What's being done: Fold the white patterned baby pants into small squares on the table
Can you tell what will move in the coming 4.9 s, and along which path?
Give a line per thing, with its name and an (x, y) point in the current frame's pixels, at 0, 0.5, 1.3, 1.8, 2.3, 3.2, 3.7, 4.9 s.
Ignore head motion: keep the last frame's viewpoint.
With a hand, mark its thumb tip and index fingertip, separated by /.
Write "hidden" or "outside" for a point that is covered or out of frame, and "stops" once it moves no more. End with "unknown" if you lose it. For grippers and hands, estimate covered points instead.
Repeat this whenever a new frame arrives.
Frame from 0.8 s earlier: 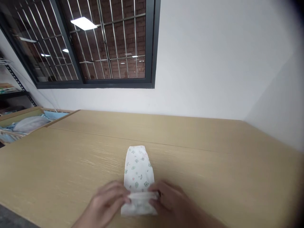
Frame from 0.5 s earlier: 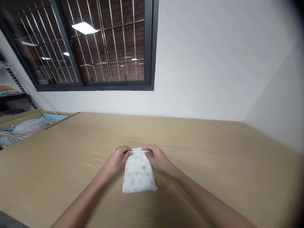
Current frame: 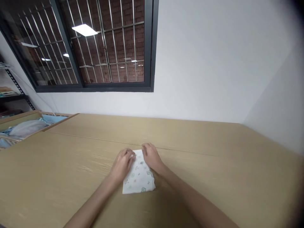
white patterned baby pants: (139, 173) (139, 169) (138, 173) (138, 172) (138, 166) (137, 157) (137, 156) (138, 158)
right hand: (143, 149)/(139, 147) (121, 202)/(112, 188) (130, 162)/(126, 152) (145, 182)/(143, 175) unknown

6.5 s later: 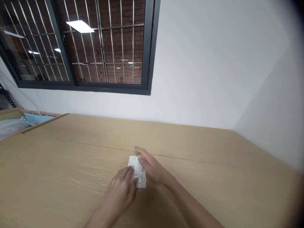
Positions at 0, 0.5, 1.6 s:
left hand: (135, 180)/(137, 173) (143, 200)/(144, 185) (130, 171)/(126, 178)
right hand: (139, 157)/(135, 149) (132, 178)/(125, 169) (141, 164)/(139, 159)

